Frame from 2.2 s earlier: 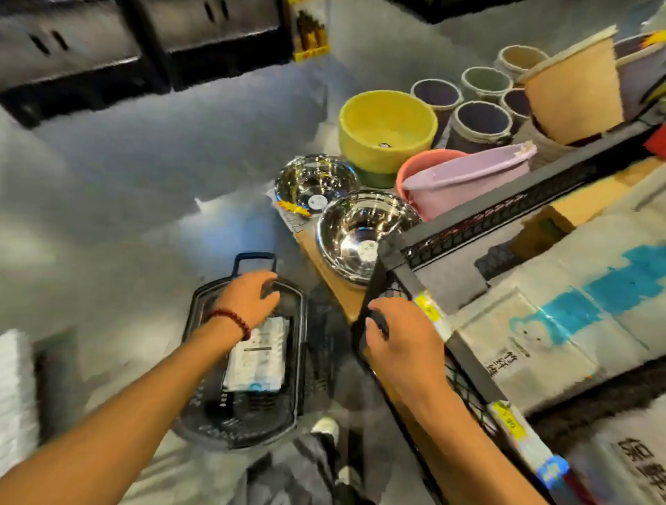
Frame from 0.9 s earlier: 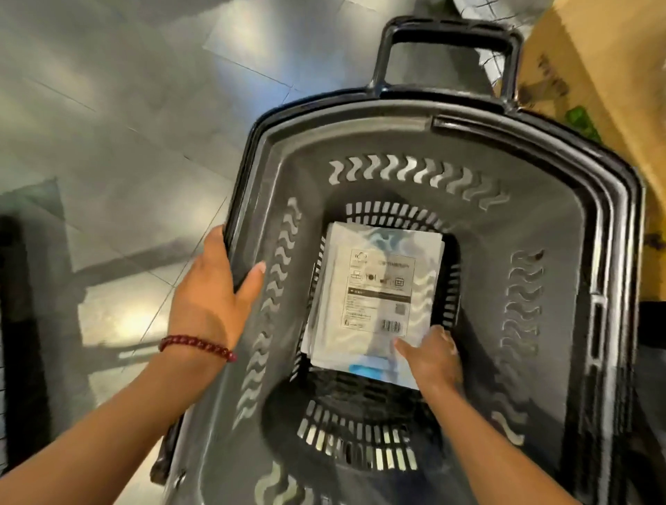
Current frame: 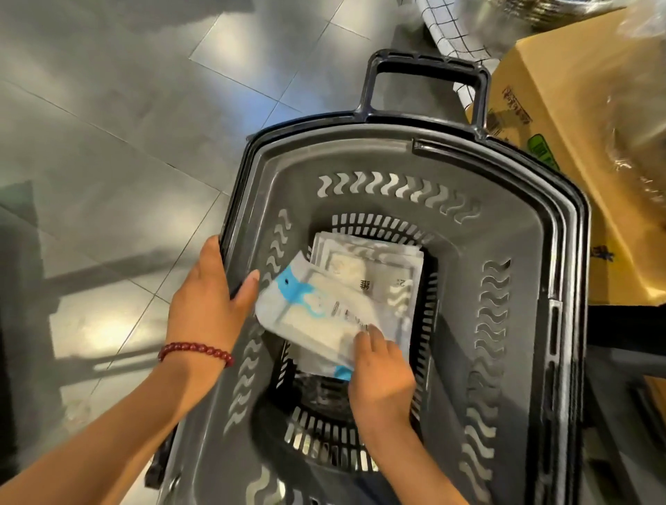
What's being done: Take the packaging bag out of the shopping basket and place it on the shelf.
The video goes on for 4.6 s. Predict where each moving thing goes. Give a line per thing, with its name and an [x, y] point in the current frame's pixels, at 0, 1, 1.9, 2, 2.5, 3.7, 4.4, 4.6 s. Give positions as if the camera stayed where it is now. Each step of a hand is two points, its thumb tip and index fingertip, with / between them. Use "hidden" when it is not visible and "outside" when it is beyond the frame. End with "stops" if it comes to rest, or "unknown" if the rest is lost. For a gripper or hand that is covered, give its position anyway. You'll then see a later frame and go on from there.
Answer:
white and blue packaged cloth bag: [321, 315] [368, 288] [380, 298] [347, 290] [258, 282] [258, 284] [248, 291] [237, 289]
white and blue packaged cloth bag: [370, 283] [370, 283] [372, 303] [373, 305] [373, 314] [367, 338] [404, 304] [433, 289]
left hand: [256, 268]/[224, 237] [257, 269]/[220, 235] [334, 297]/[287, 251] [327, 292]/[288, 264] [233, 278]/[216, 254] [225, 271]/[210, 249] [223, 271]/[209, 257] [214, 263]/[201, 247]
right hand: [365, 381]/[359, 353] [373, 297]/[394, 242] [422, 306]/[426, 279] [391, 304]/[394, 274] [378, 340]/[407, 343] [370, 358]/[410, 351] [424, 330]/[425, 305] [474, 322]/[492, 278]

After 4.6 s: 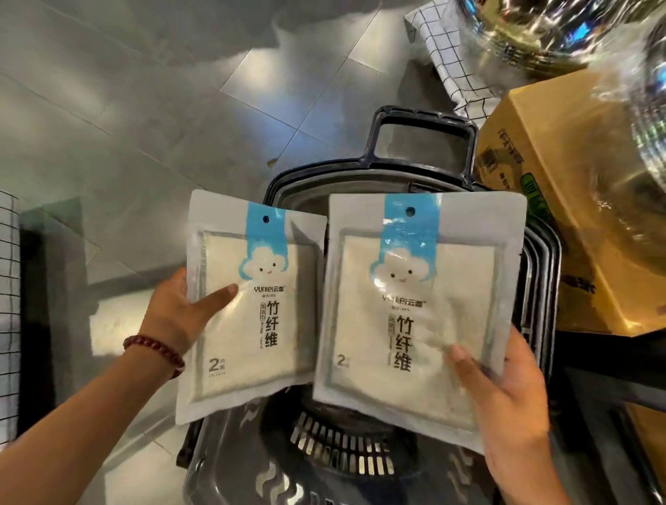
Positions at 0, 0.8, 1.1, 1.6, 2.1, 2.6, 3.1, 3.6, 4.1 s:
white and blue packaged cloth bag: [414, 314] [252, 301] [252, 294] [254, 291] [253, 291] [253, 289] [242, 291] [185, 308] hidden
white and blue packaged cloth bag: [381, 290] [371, 320] [373, 321] [369, 321] [358, 333] [371, 344] [392, 296] [287, 302] [242, 303]
left hand: [238, 284]/[229, 271] [231, 283]/[216, 270] [231, 286]/[220, 267] [235, 281]/[222, 263] [234, 281]/[222, 263] [235, 281]/[225, 261] [225, 278]/[210, 264] [190, 262]/[200, 279] [224, 298]/[209, 278]
right hand: [445, 344]/[462, 309] [375, 357]/[399, 359] [378, 360]/[392, 357] [413, 322]/[402, 311] [355, 313]/[346, 288] [358, 388]/[390, 392] [422, 348]/[425, 324] [336, 358]/[332, 330] [343, 339]/[339, 346]

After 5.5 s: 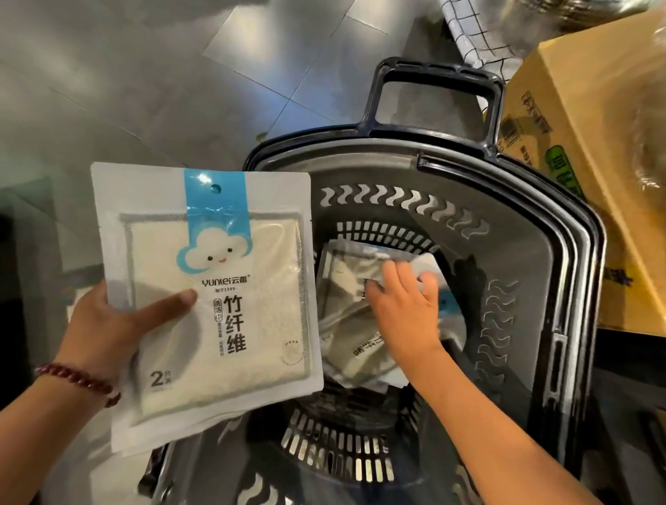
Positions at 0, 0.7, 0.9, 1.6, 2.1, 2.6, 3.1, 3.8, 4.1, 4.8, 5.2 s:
white and blue packaged cloth bag: [380, 323] [364, 308] [361, 314] hidden hidden hidden hidden hidden hidden hidden hidden
right hand: [385, 305]/[377, 303] [356, 349]/[400, 334] [356, 333]/[383, 326] unknown

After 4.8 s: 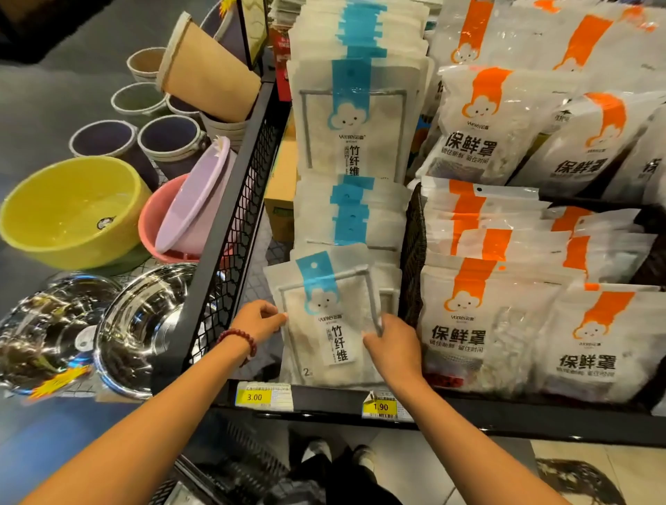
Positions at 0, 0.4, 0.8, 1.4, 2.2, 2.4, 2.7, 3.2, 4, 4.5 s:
white and blue packaged cloth bag: [329, 319] [338, 326] [341, 329] [341, 329] hidden hidden hidden hidden hidden hidden
left hand: [287, 315]/[282, 316] [290, 314]/[278, 306] [215, 320]/[209, 282] [110, 487]/[92, 464] outside outside outside outside outside outside
right hand: [374, 335]/[374, 338] [391, 353]/[397, 334] [390, 366]/[386, 360] [268, 455]/[276, 455] outside outside outside outside outside outside

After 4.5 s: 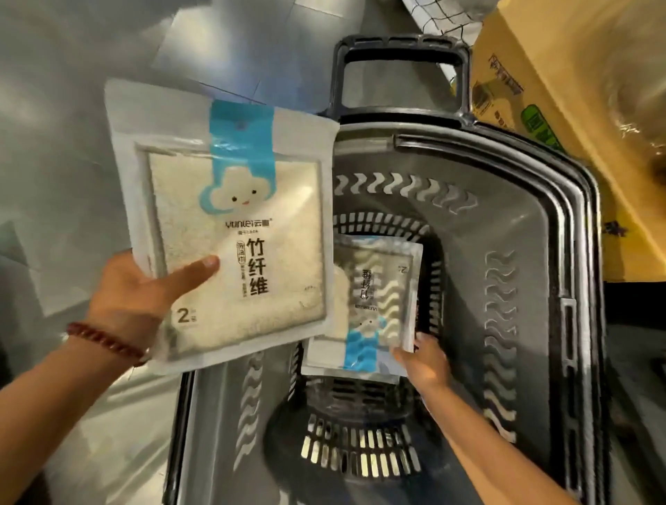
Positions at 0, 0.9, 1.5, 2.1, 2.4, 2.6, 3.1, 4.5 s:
white and blue packaged cloth bag: [231, 231] [235, 245] [243, 262] [267, 254] hidden hidden hidden hidden
white and blue packaged cloth bag: [366, 304] [376, 304] [425, 461] [270, 370] [251, 256] [244, 239] [239, 237] [187, 303]
white and blue packaged cloth bag: hidden [334, 343] [334, 343] [334, 343] [334, 343] [334, 343] [358, 302] outside
left hand: [216, 257]/[208, 240] [209, 266]/[197, 244] [211, 274]/[210, 269] [287, 344]/[277, 316] [225, 270]/[212, 246] [221, 271]/[214, 247] [216, 273]/[204, 235] [288, 343]/[268, 337]
right hand: [393, 348]/[411, 341] [430, 325]/[416, 314] [421, 282]/[358, 279] [307, 230]/[311, 222] [417, 253]/[421, 253] [402, 329]/[412, 327] [374, 341]/[392, 337] [321, 239]/[317, 234]

